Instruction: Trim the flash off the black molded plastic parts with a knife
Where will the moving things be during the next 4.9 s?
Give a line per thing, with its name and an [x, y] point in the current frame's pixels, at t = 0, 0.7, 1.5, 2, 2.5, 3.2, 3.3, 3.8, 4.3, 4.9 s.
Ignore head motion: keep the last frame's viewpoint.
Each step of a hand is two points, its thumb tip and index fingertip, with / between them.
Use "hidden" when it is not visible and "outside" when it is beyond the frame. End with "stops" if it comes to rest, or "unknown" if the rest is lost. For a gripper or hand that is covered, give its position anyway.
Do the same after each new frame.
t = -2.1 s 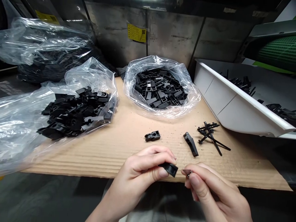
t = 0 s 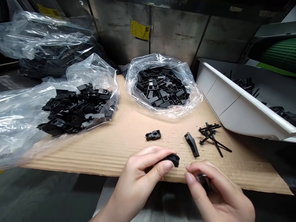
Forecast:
utility knife with white handle: [202, 178] [211, 175] [247, 156] [226, 184] [226, 180] [226, 175] [225, 172] [220, 166] [202, 168] [182, 158]
black plastic part with rounded notched end: [170, 160] [173, 164] [176, 169] [176, 169] [172, 167] [172, 172] [171, 173] [171, 175] [173, 171] [168, 158]
left hand: [171, 162]/[180, 158] [165, 164]/[179, 162] [170, 163]/[179, 171] [170, 164]/[181, 169] [168, 158]/[173, 167] [169, 161]/[171, 178] [168, 161]/[169, 179] [170, 160]/[172, 180] [168, 161]/[176, 172] [162, 156]/[173, 157]
right hand: [188, 177]/[187, 173] [197, 170]/[192, 170] [195, 169]/[187, 167] [201, 181]/[191, 182] unknown

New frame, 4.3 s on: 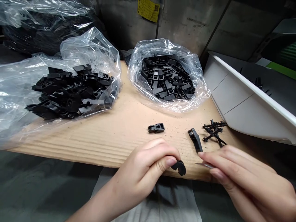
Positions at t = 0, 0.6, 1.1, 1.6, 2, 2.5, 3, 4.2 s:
utility knife with white handle: [210, 166] [188, 154] [193, 161] [233, 166] [234, 167] [195, 169] [187, 162] [201, 167]
black plastic part with rounded notched end: [178, 166] [173, 153] [172, 158] [175, 164] [175, 164] [176, 163] [176, 156] [174, 153]
left hand: [174, 156]/[181, 168] [168, 150]/[180, 152] [166, 151]/[177, 159] [173, 152]/[171, 169] [171, 155]/[173, 170] [172, 156]/[176, 166] [168, 155]/[178, 158] [167, 146]/[176, 151]
right hand: [214, 171]/[202, 162] [179, 153]/[180, 139] [199, 170]/[191, 160] [199, 170]/[188, 165] [198, 166]/[192, 169] [201, 175]/[192, 176] [194, 172]/[187, 163] [198, 174]/[190, 163]

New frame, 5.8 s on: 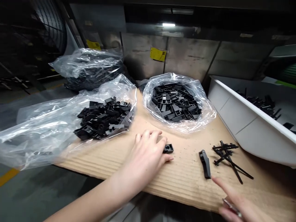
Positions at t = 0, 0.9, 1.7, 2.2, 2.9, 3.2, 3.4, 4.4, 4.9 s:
utility knife with white handle: hidden [201, 189] [203, 187] [211, 193] [225, 185] [224, 189] [223, 189] [232, 195] outside
short black plastic clip with round hole: [167, 149] [186, 175] [186, 178] [186, 172] [182, 172] [184, 169] hidden hidden hidden
left hand: [167, 153]/[167, 146] [178, 178]/[192, 174] [177, 181]/[190, 171] [179, 176]/[193, 167] [187, 186]/[191, 169] [183, 188]/[191, 185] [181, 177]/[175, 180] unknown

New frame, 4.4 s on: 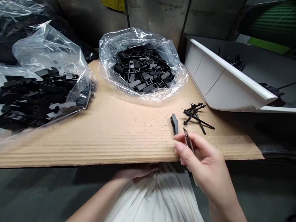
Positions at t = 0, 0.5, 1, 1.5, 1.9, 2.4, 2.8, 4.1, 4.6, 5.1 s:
utility knife with white handle: [190, 147] [223, 188] [204, 168] [188, 151] [183, 131] [186, 150] [190, 143] [189, 148] [185, 126] [187, 138]
long black plastic lever with square opening: [175, 125] [175, 125] [158, 138] [153, 135] [152, 136] [154, 148] [163, 145] [155, 137] [153, 131] [162, 135]
right hand: [177, 144]/[174, 142] [213, 173]/[210, 160] unknown

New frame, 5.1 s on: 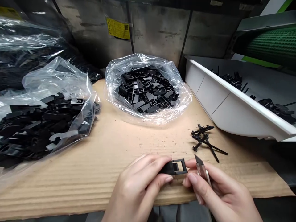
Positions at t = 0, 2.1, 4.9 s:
utility knife with white handle: [203, 174] [183, 177] [174, 133]
long black plastic lever with square opening: [173, 168] [173, 173] [181, 141]
left hand: [164, 173]/[174, 165] [167, 177]/[177, 181] [160, 149]/[162, 116]
right hand: [189, 174]/[182, 168] [187, 183]/[178, 177] [184, 151]/[183, 133]

